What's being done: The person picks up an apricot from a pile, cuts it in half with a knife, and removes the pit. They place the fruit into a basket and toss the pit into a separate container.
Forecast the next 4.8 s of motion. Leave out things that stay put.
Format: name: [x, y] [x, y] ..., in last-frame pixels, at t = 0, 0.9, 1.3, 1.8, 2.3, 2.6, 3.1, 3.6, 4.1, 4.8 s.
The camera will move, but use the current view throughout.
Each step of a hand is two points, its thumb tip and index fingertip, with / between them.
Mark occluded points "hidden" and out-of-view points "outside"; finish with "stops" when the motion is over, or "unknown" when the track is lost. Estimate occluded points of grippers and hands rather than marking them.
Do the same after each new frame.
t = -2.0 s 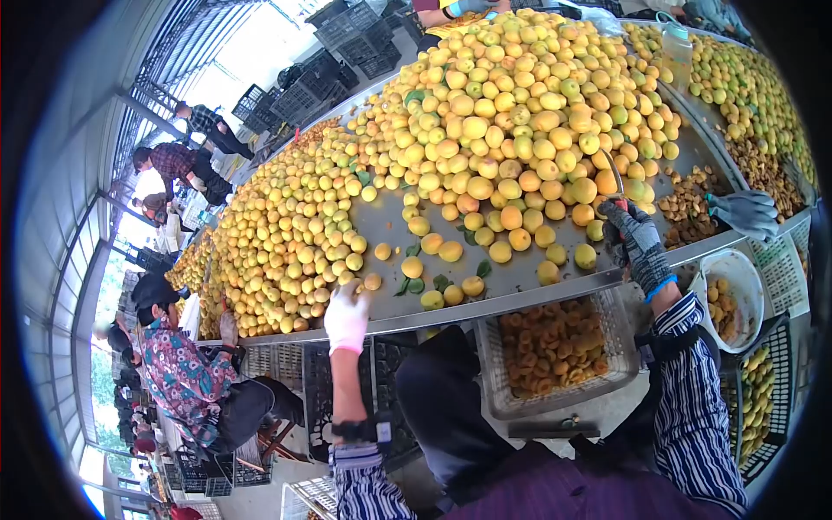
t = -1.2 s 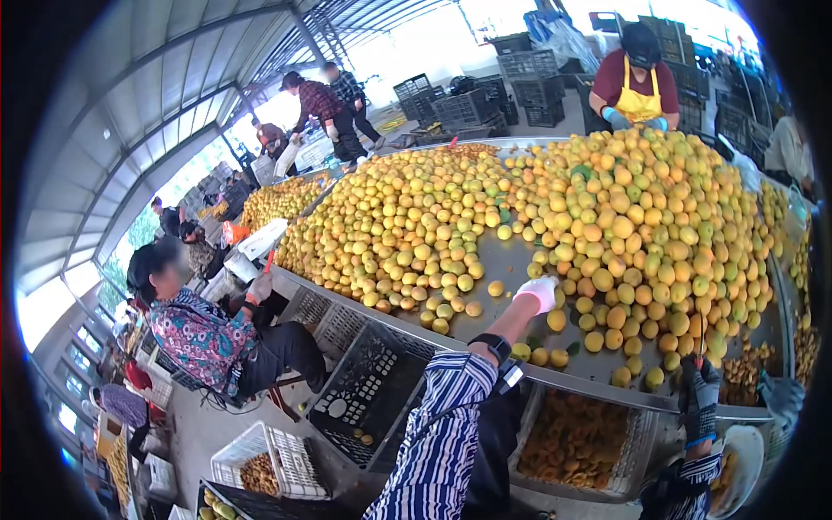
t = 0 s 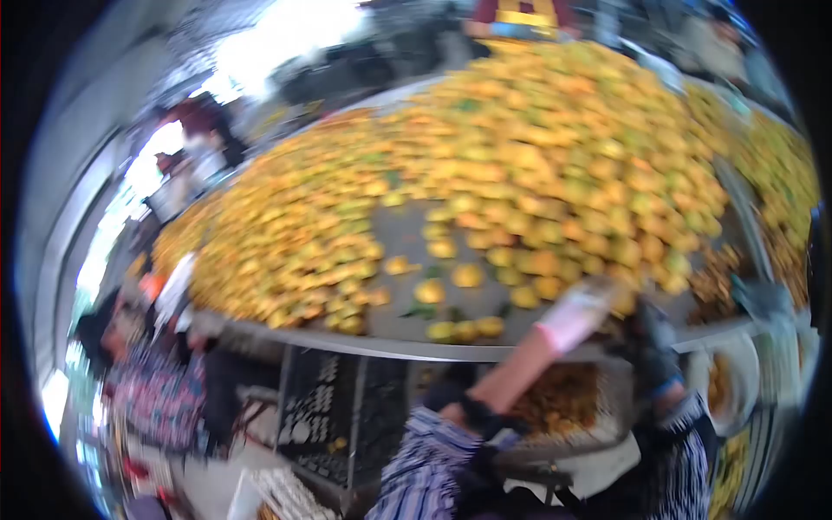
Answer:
curved knife with red handle: hidden [613, 318] [612, 319] [599, 317] [603, 316] [600, 313] [609, 313] [619, 312] [622, 306] [649, 293]
yellow-orange apricot: [619, 300] [571, 276] [581, 275] [583, 276] [579, 278] [593, 279] [605, 283] [608, 288] [620, 283] [612, 274]
left hand: [604, 302]/[616, 283] [562, 261]/[574, 261] [578, 256]/[585, 260] [574, 257]/[583, 263] [579, 267]/[572, 259] [583, 248]/[596, 278] [592, 251]/[610, 291] [608, 277]/[600, 274] [626, 282]/[611, 268] [585, 250]/[610, 255]
right hand: [616, 337]/[632, 300] [613, 330]/[605, 332] [611, 334]/[603, 338] [595, 331]/[594, 330] [595, 329]/[598, 328] [595, 325]/[600, 323] [605, 325]/[612, 323] [613, 320]/[619, 315] [615, 318]/[633, 280] [653, 301]/[644, 320]

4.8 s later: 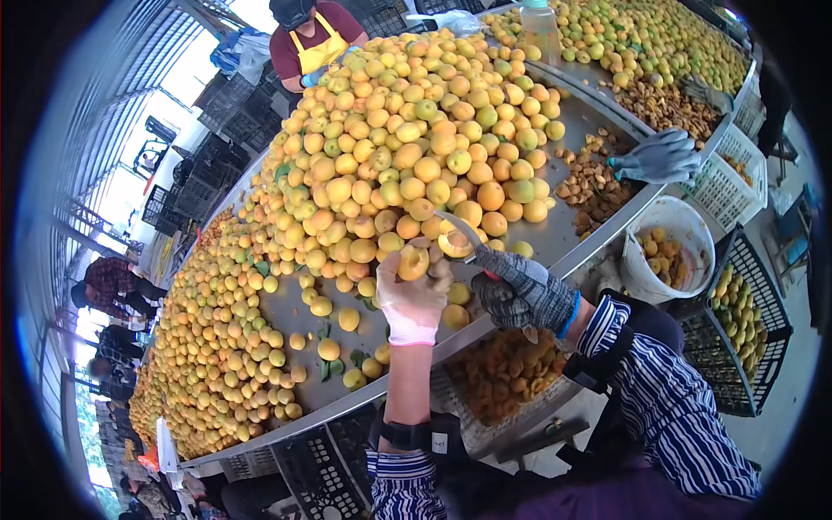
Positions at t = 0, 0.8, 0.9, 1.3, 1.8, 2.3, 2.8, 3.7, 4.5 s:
curved knife with red handle: [478, 250] [574, 152] [611, 144] [596, 167] [555, 164] [578, 170] [589, 192] [583, 177] [563, 200]
yellow-orange apricot: [434, 255] [481, 271] [497, 271] [520, 278] [536, 290] [537, 285] [537, 279] [539, 283] [531, 282]
left hand: [393, 253]/[422, 240] [495, 294]/[475, 240] [508, 297]/[495, 244] [526, 301]/[523, 261] [549, 309]/[527, 273] [553, 306]/[530, 268] [547, 287]/[537, 263] [556, 296]/[537, 264] [549, 294]/[526, 257]
right hand: [487, 254]/[490, 277] [552, 159]/[528, 149] [571, 143]/[542, 137] [544, 158]/[522, 159] [530, 171]/[514, 182] [546, 175]/[528, 177] [551, 199]/[534, 182] [553, 171]/[545, 188] [535, 194]/[530, 205]

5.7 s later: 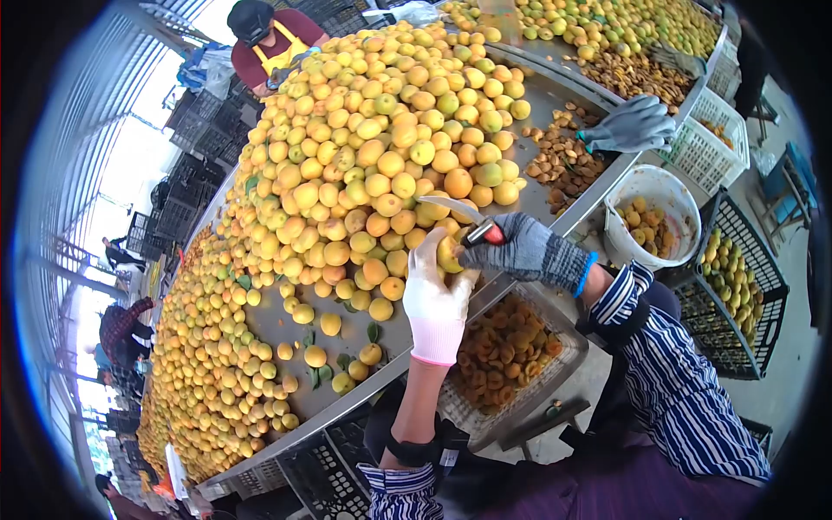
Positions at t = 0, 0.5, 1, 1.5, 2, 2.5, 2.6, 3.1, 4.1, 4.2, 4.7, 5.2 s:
curved knife with red handle: [484, 230] [481, 239] [479, 241] [582, 119] [530, 180] [459, 228] [470, 233] [412, 259] [425, 260] [423, 277] [444, 238] [431, 267]
yellow-orange apricot: [450, 255] [446, 253] [451, 262] [506, 335] hidden hidden hidden hidden hidden hidden hidden hidden
yellow apricot: [315, 356] [315, 356] [315, 356] [315, 356] [315, 356] [315, 353] [314, 349] [383, 279] [372, 284] [365, 282] [415, 256] [408, 284]
left hand: [469, 270]/[443, 235] [458, 276]/[440, 234] [471, 284]/[444, 244] [513, 355]/[492, 327] [361, 334]/[354, 323] [311, 347]/[305, 355] [314, 344]/[302, 345] [401, 297]/[364, 270] [344, 273]/[376, 259] [333, 276]/[362, 258] [401, 272]/[400, 248] [385, 273]/[421, 282]
right hand: [463, 257]/[470, 249] [463, 268]/[463, 246] [461, 274]/[460, 258] [563, 131]/[571, 110] [518, 154]/[510, 157] [452, 215]/[441, 219] [455, 214]/[438, 225] [401, 278]/[411, 292] [426, 275]/[425, 267] [428, 290]/[425, 284] [431, 256]/[434, 269] [428, 290]/[432, 264]

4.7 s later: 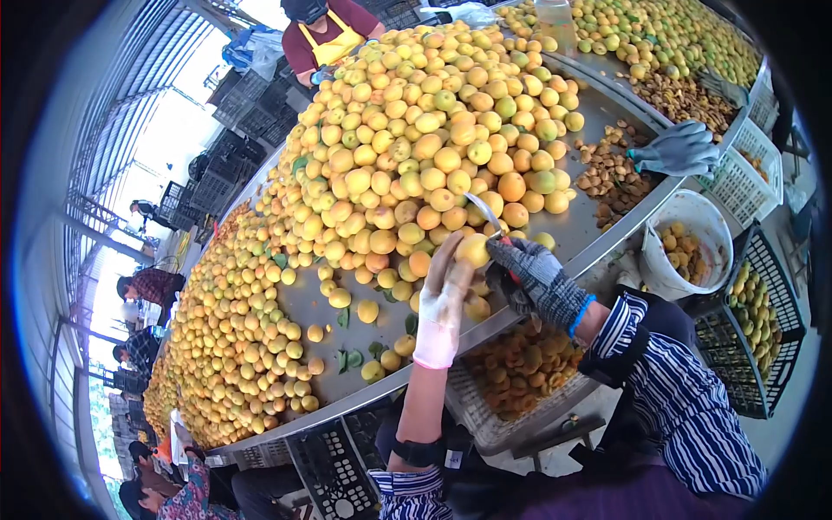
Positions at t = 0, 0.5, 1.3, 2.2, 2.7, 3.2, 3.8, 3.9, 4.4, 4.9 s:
curved knife with red handle: [502, 237] [484, 264] [480, 281] [481, 284] [486, 277] [478, 280] [481, 281] [484, 274] stops
yellow apricot: [472, 251] [459, 278] [418, 263] [430, 263] [443, 258] [447, 258] [446, 256] [446, 249] [455, 257] [457, 259]
left hand: [459, 265]/[457, 242] [440, 265]/[472, 278] [393, 255]/[418, 243] [413, 256]/[424, 249] [428, 244]/[447, 255] [415, 239]/[459, 259] [433, 246]/[437, 244] [437, 245]/[442, 242] [428, 241]/[461, 263] [447, 253]/[441, 252]
right hand: [489, 253]/[488, 266] [479, 286]/[485, 262] [481, 291]/[481, 291] [482, 303]/[482, 296] [486, 293]/[489, 286] [479, 293]/[486, 289] [479, 295]/[486, 285] [482, 292]/[490, 280] [479, 293]/[486, 282] [478, 290]/[487, 273]

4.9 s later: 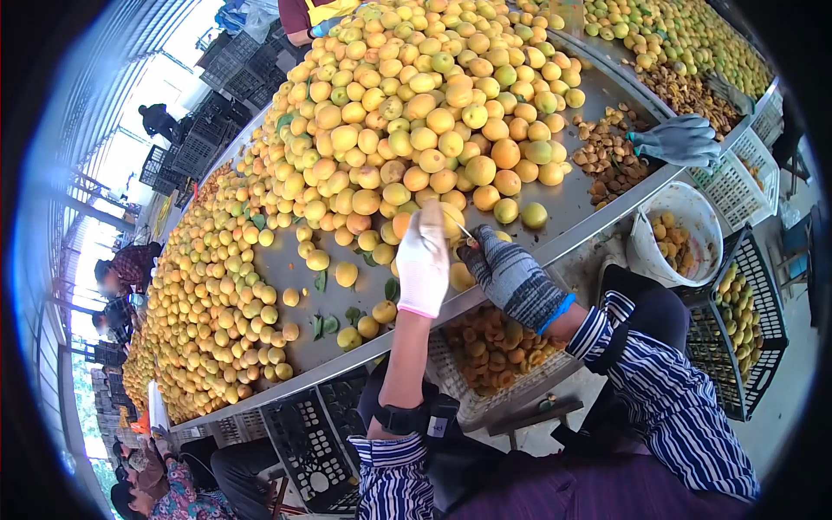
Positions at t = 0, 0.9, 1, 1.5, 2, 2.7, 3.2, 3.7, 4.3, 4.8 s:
curved knife with red handle: [469, 238] [470, 233] [468, 232] [472, 233] [496, 212] [473, 235] [609, 66] [586, 109] [552, 119] [577, 115]
yellow apricot: [446, 221] [449, 220] [453, 220] [457, 221] [462, 211] [440, 226] [487, 224] [502, 232] [533, 240] [553, 235]
left hand: [435, 213]/[428, 214] [449, 214]/[434, 213] [452, 220]/[441, 211] [448, 219]/[448, 220] [433, 208]/[459, 212] [443, 245]/[434, 202] [489, 252]/[490, 197] [495, 251]/[512, 218] [544, 255]/[534, 226] [563, 243]/[557, 228]
right hand: [466, 256]/[476, 239] [467, 250]/[467, 208] [469, 249]/[468, 212] [472, 247]/[475, 208] [496, 214]/[487, 232] [481, 245]/[468, 246] [546, 62]/[505, 51] [519, 96]/[499, 95] [522, 121]/[511, 134] [528, 137]/[521, 129]

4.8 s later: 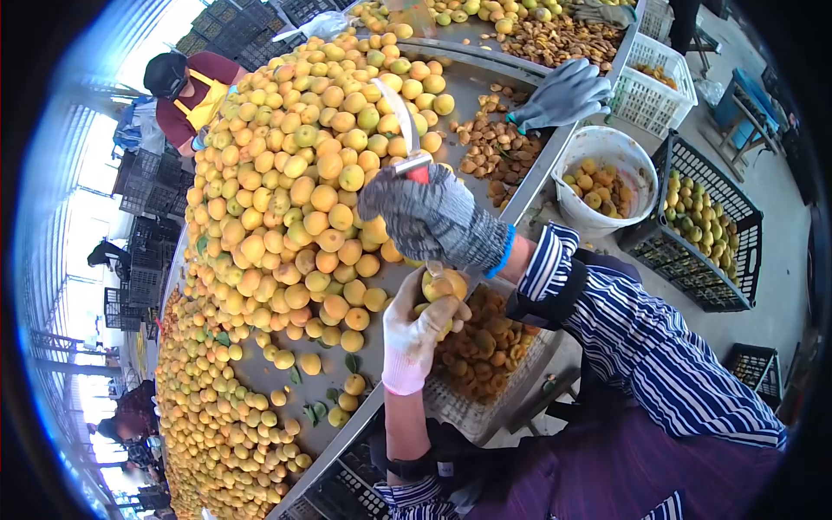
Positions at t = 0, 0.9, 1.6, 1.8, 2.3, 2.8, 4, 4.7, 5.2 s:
curved knife with red handle: [415, 166] [421, 206] [418, 234] [417, 236] [430, 208] [438, 197] [425, 203] [429, 189] [421, 189]
yellow apricot: [443, 287] [466, 295] [470, 312] [477, 314] [480, 308] [473, 310] [465, 301] [447, 288] [442, 283]
left hand: [452, 295]/[448, 274] [472, 301]/[475, 290] [482, 307]/[491, 301] [488, 312]/[493, 307] [497, 312]/[487, 294] [485, 329]/[486, 308] [456, 306]/[456, 289] [412, 279]/[449, 278] [409, 279]/[443, 277]
right hand: [373, 221]/[367, 212] [389, 241]/[386, 246] [396, 270]/[381, 265] [404, 280]/[386, 265] [411, 252]/[403, 250] [401, 222]/[402, 238] [393, 226]/[390, 234] [392, 206]/[394, 220] [382, 209]/[379, 212]

